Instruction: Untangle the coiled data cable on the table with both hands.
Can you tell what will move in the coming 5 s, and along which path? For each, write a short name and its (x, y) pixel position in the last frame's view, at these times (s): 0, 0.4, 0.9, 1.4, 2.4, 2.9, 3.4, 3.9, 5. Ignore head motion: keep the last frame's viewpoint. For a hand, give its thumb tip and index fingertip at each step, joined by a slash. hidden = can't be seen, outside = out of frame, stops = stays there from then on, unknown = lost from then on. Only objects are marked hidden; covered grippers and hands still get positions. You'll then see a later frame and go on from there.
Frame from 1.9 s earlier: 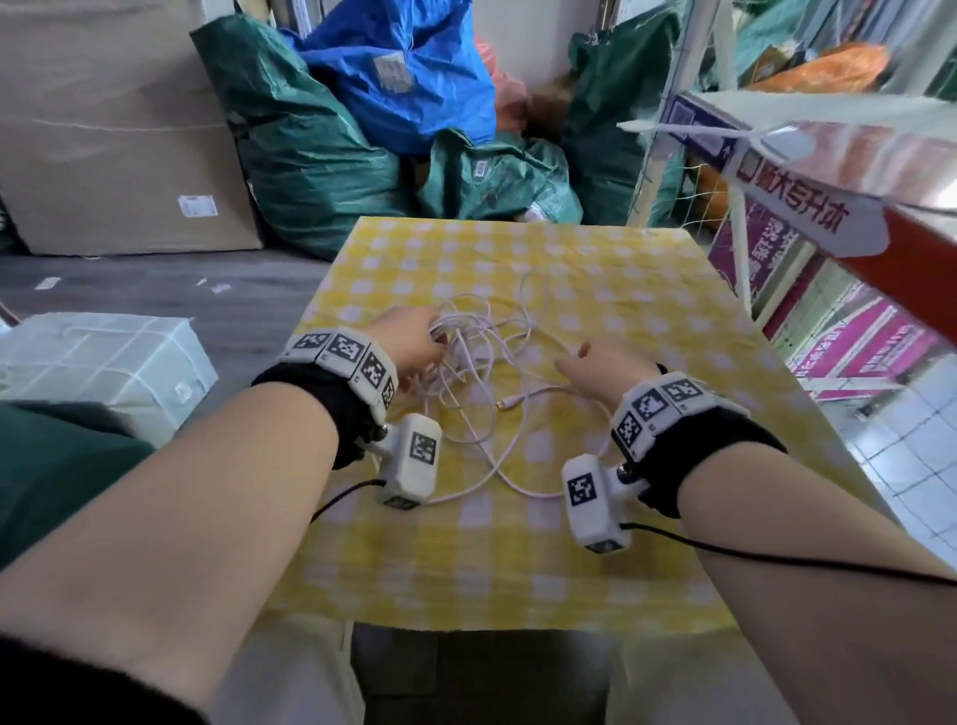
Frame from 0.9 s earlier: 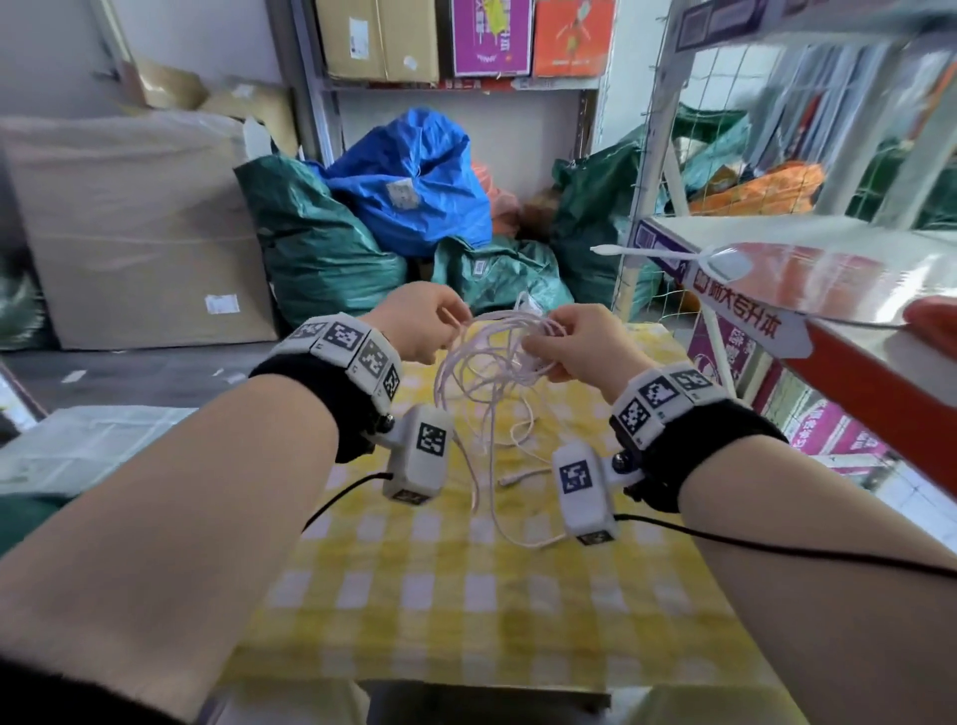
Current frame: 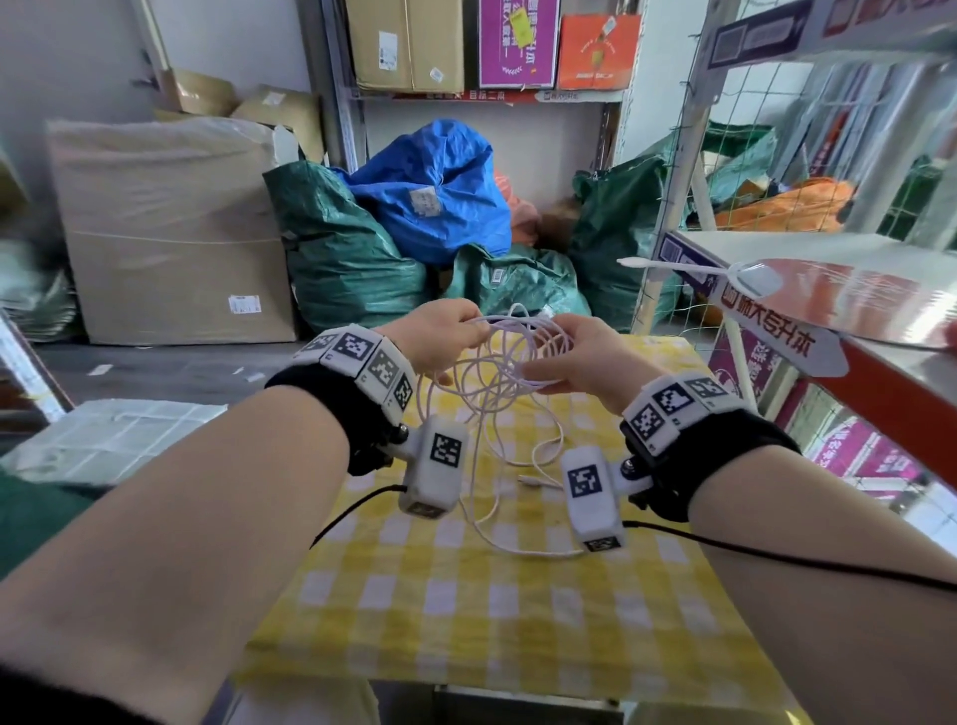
long tangled white data cable: (505, 362) (517, 363) (528, 373) (527, 381) (537, 383) (532, 383) (529, 377) (537, 370) (505, 431)
left hand: (488, 324)/(484, 344) (508, 349)/(489, 345) (412, 317)/(411, 333) (388, 338)/(396, 330) (483, 420)/(491, 425) (475, 345)/(469, 356) (497, 353)/(512, 365) (542, 379)/(519, 358) (468, 410)/(496, 382)
right hand: (517, 373)/(528, 351) (525, 356)/(542, 354) (581, 346)/(586, 358) (581, 354)/(579, 361) (577, 345)/(578, 350) (575, 342)/(570, 352) (554, 333)/(545, 346) (551, 308)/(540, 328) (528, 425)/(512, 416)

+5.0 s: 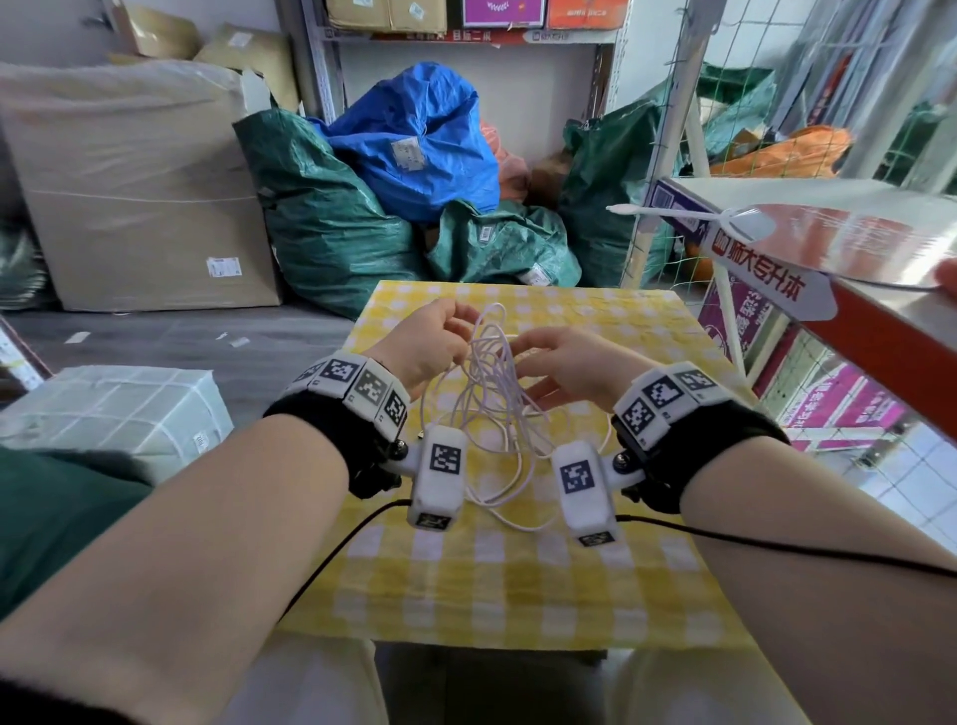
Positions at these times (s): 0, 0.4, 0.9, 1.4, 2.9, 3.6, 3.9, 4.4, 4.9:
long tangled white data cable: (490, 381) (492, 403) (499, 413) (497, 415) (512, 410) stops
left hand: (452, 361)/(480, 332) (468, 379)/(469, 365) (437, 399)/(441, 401) (477, 412)/(469, 390) (498, 291)/(508, 310) (413, 212)/(417, 182) (435, 293)/(430, 263) (475, 311)/(464, 312) (538, 349)/(523, 371)
right hand: (513, 374)/(497, 366) (504, 381)/(510, 387) (517, 381)/(523, 386) (519, 393)/(509, 397) (574, 287)/(579, 312) (580, 367)/(573, 365) (590, 392)/(581, 390) (586, 439)/(594, 437) (584, 367)/(571, 363)

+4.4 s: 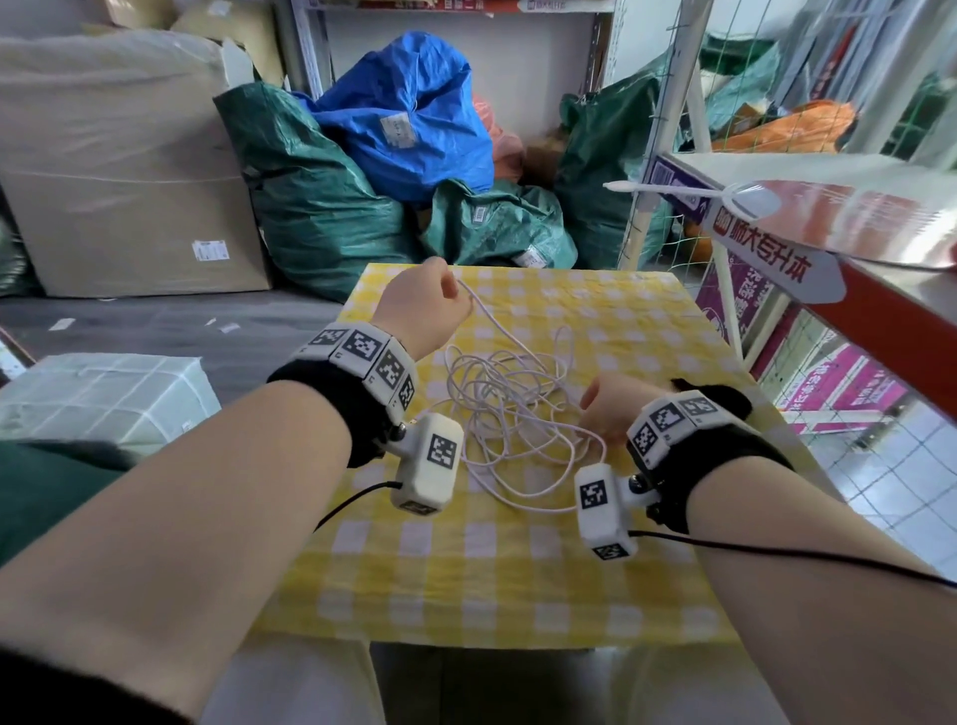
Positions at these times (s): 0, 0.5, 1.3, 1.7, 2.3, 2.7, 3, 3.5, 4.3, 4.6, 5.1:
long tangled white data cable: (505, 398) (506, 402) (491, 386) (530, 405) (500, 402) (527, 419) (523, 410) (523, 410) (539, 418) (538, 412) (444, 346)
shorter white data cable: hidden hidden (641, 302) (643, 353) (654, 316) (622, 285) (620, 297) (610, 322) (618, 363) (625, 371) (605, 376)
left hand: (464, 296)/(452, 296) (530, 335)/(515, 358) (479, 290)/(476, 309) (551, 231)/(563, 241) (517, 288)/(518, 294) (532, 215)/(540, 216) (543, 324)/(555, 324) (528, 240)/(534, 250) (554, 456)/(545, 392) (525, 439)/(533, 410) (441, 339)/(441, 330)
right hand: (580, 428)/(589, 425) (579, 353)/(566, 350) (600, 244)/(585, 224) (530, 306)/(533, 301) (581, 231)/(567, 230) (540, 259)/(525, 291) (583, 189)/(552, 233) (552, 248)/(543, 257) (626, 260)/(618, 275) (617, 278)/(607, 290) (618, 268)/(602, 285)

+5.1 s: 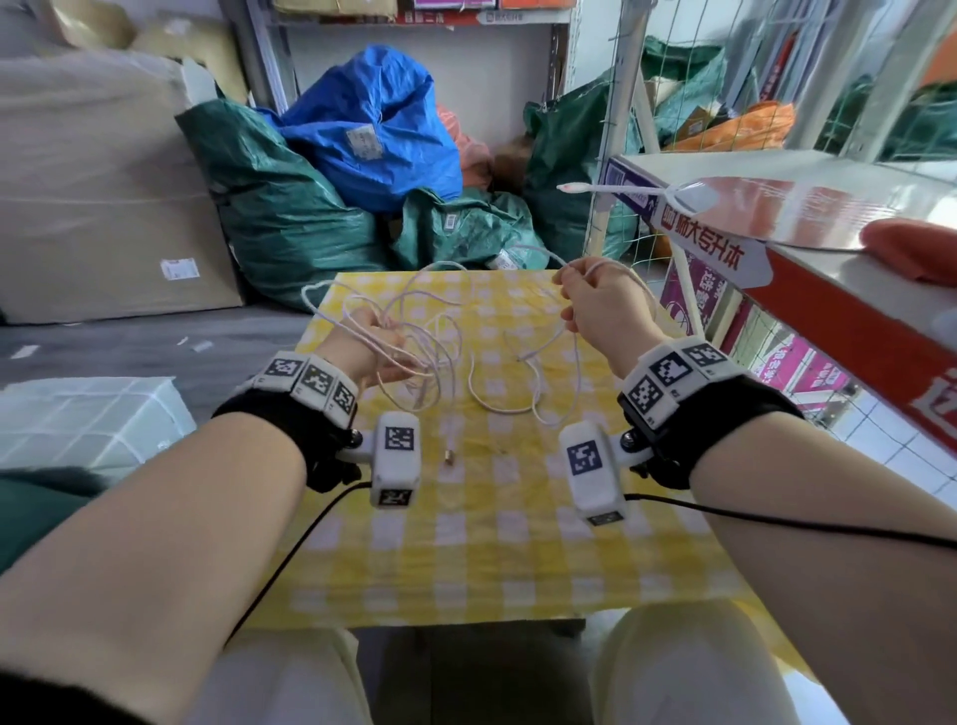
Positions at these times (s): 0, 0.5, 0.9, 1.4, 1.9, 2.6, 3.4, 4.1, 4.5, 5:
long tangled white data cable: (404, 344) (405, 344) (425, 345) (430, 365) (433, 380) (426, 431) (382, 435) (378, 457) (379, 440) (394, 378)
shorter white data cable: (538, 356) (519, 350) (522, 334) (513, 340) (499, 323) stops
left hand: (406, 339)/(405, 330) (324, 332)/(332, 327) (381, 295)/(386, 284) (370, 317)/(358, 353) (416, 322)/(426, 366) (414, 437)/(437, 425) (392, 389)/(382, 381) (394, 424)/(400, 433) (380, 389)/(360, 402) (415, 312)/(415, 333)
right hand: (565, 263)/(552, 280) (573, 256)/(565, 267) (565, 294)/(570, 310) (548, 303)/(567, 321) (458, 360)/(466, 380) (461, 357)/(447, 363) (433, 394)/(407, 371) (416, 395)/(406, 401) (428, 379)/(429, 386) (459, 235)/(458, 247)

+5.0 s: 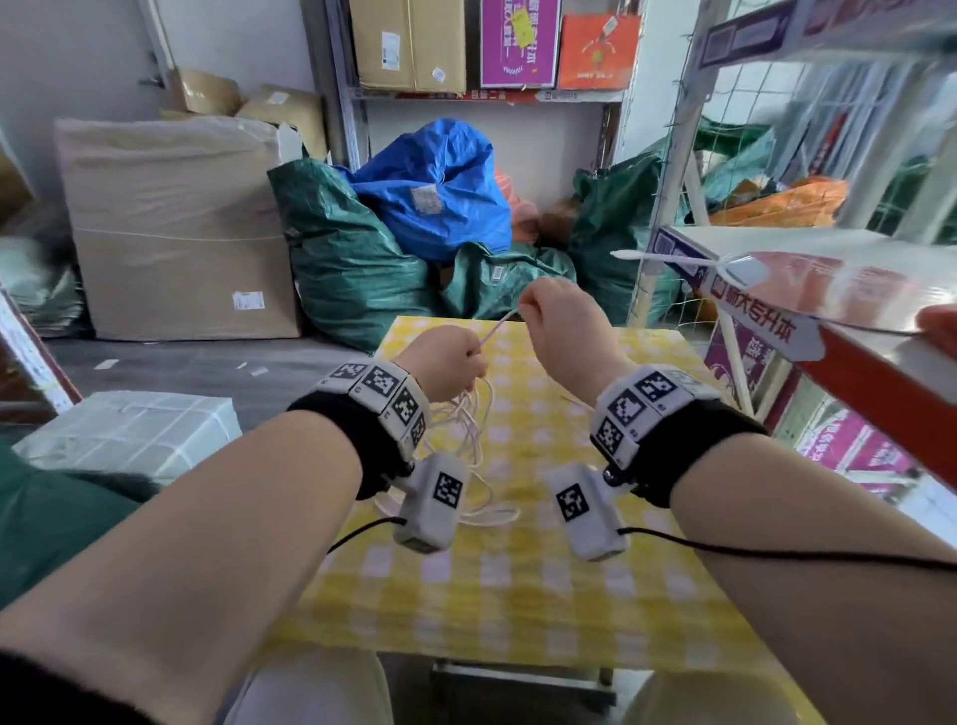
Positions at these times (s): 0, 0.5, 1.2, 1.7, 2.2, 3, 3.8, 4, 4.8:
long tangled white data cable: (465, 419) (435, 420) (433, 411) (454, 430) (474, 426) (470, 427) (468, 456) (474, 455) (434, 499)
left hand: (479, 359)/(478, 379) (441, 364)/(433, 386) (433, 369)/(416, 385) (464, 388)/(461, 398) (483, 385)/(470, 391) (452, 444)/(446, 443) (455, 490)/(452, 479) (477, 501)/(475, 469) (413, 449)/(438, 450)
right hand: (527, 296)/(524, 306) (564, 338)/(551, 327) (540, 295)/(546, 326) (479, 371)/(472, 374) (487, 349)/(486, 361) (547, 408)/(538, 420) (517, 407)/(511, 414) (525, 401)/(518, 410) (455, 470)/(488, 461)

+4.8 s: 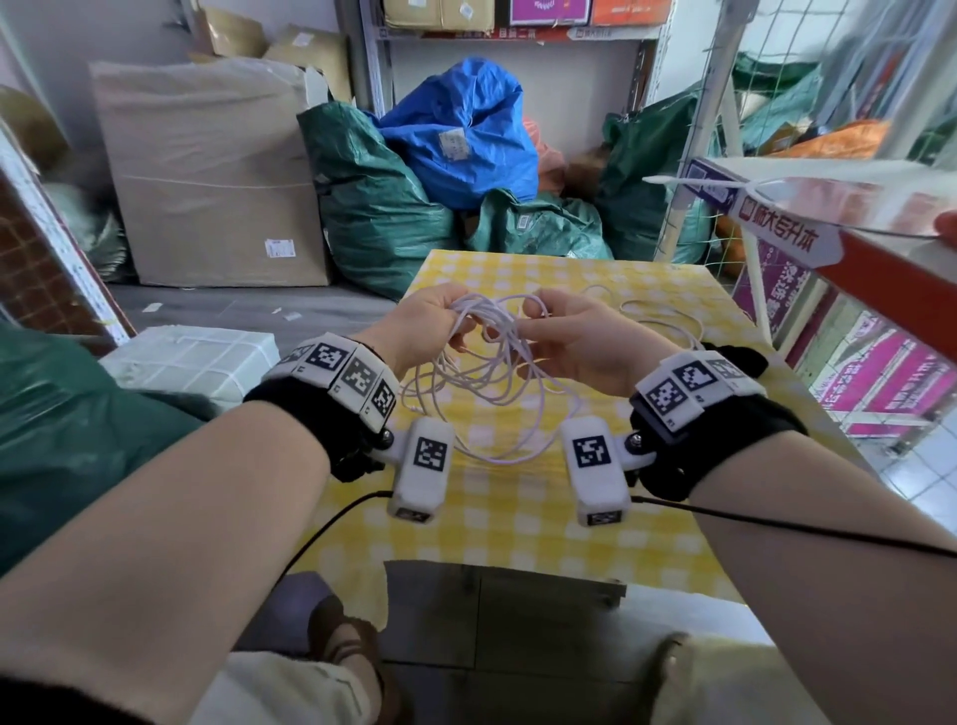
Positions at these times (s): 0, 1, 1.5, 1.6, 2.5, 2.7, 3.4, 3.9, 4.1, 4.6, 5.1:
long tangled white data cable: (487, 359) (529, 324) (530, 333) (529, 336) (518, 327) (520, 327) (514, 334) (506, 336) (503, 347) (509, 360) (502, 348)
left hand: (468, 323)/(490, 322) (526, 318)/(520, 310) (533, 339)/(519, 310) (528, 349)/(521, 313) (415, 308)/(413, 310) (451, 326)/(432, 306) (497, 331)/(509, 342) (424, 329)/(432, 331) (450, 315)/(448, 301) (510, 358)/(513, 332) (478, 334)/(480, 325)
right hand: (508, 331)/(537, 320) (533, 325)/(560, 324) (526, 339)/(550, 330) (527, 346)/(551, 336) (586, 324)/(600, 324) (580, 309)/(577, 322) (529, 340)/(533, 347) (593, 302)/(588, 318) (579, 306)/(572, 319) (569, 305)/(560, 319) (567, 301)/(570, 321)

